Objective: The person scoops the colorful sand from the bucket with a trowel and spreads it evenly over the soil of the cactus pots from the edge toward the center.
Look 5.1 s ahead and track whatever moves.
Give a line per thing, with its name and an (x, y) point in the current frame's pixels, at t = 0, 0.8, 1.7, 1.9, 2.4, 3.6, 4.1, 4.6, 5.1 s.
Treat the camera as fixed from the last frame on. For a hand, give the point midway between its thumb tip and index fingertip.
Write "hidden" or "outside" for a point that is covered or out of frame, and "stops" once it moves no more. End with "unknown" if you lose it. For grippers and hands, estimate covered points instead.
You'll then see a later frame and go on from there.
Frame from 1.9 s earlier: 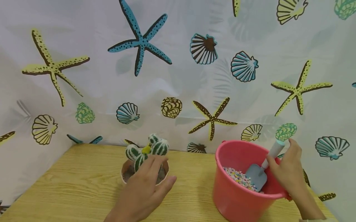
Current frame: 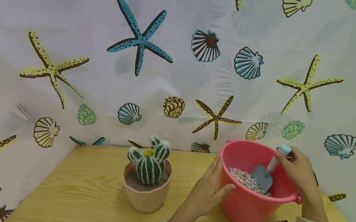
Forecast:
light blue trowel: (270, 168) (270, 169) (265, 164) (264, 165) (260, 167) (259, 169) (260, 166) (259, 161) (260, 158)
left hand: (213, 161) (215, 161) (217, 159) (218, 159) (218, 159) (217, 159) (218, 158) (216, 159) (208, 165)
right hand: (256, 145) (260, 147) (256, 141) (257, 140) (254, 141) (253, 143) (258, 140) (262, 139) (264, 137)

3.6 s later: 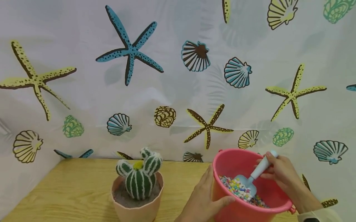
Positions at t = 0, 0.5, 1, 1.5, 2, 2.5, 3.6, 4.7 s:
light blue trowel: (252, 178) (253, 173) (252, 169) (253, 166) stops
knitted cactus in peach pot: (138, 191) (138, 191) (138, 191) (138, 191) (138, 191) (138, 191) (138, 191) (147, 195)
left hand: (210, 169) (210, 167) (209, 169) (200, 176) (173, 182) (143, 183) (125, 176) (131, 180)
right hand: (246, 150) (250, 148) (254, 146) (255, 144) (256, 144) (255, 144) (258, 143) (259, 142)

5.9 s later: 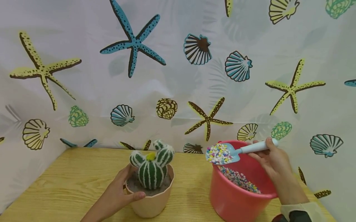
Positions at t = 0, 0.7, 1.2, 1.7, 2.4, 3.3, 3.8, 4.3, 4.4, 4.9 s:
light blue trowel: (239, 151) (221, 154) (213, 154) (208, 155) (203, 156) (199, 158) (197, 159) (195, 159) (194, 159) (192, 158)
right hand: (248, 133) (233, 136) (224, 136) (219, 136) (213, 137) (207, 138) (204, 138) (201, 137) (200, 137) (195, 135)

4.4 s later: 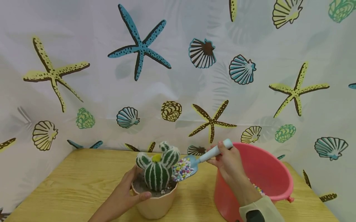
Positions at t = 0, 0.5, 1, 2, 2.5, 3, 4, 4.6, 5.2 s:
light blue trowel: (199, 160) (196, 159) (196, 157) (194, 159) (203, 154) (211, 152) (245, 148) (260, 152) (264, 157)
left hand: (139, 169) (139, 169) (139, 170) (139, 169) (135, 171) (136, 174) (153, 190) unknown
right hand: (204, 138) (199, 136) (198, 132) (194, 134) (203, 127) (215, 123) (251, 125) (264, 128) (260, 133)

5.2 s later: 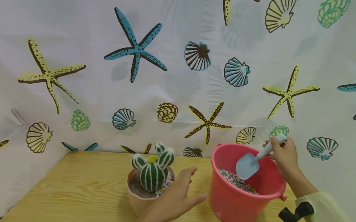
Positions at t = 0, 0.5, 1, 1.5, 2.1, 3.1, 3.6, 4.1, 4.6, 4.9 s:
light blue trowel: (258, 157) (255, 162) (255, 165) (254, 164) (240, 159) (247, 163) (244, 165) (244, 165) (245, 160) (246, 159)
left hand: (191, 172) (200, 166) (210, 162) stops
right hand: (255, 134) (245, 139) (243, 144) (242, 144) (232, 136) (236, 140) (242, 140) (243, 143) (248, 140) (250, 140)

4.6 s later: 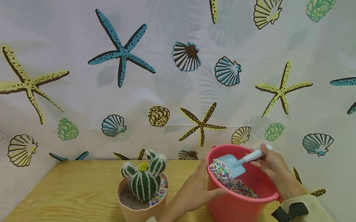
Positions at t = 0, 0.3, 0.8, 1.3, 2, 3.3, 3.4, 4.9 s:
light blue trowel: (241, 162) (242, 160) (243, 158) (245, 158) (239, 159) (223, 162) (220, 162) (204, 166)
left hand: (205, 163) (204, 163) (204, 164) (201, 164) (185, 171) (136, 182) (130, 181) (128, 183)
right hand: (242, 140) (245, 140) (246, 140) (247, 139) (244, 140) (230, 141) (228, 141) (214, 144)

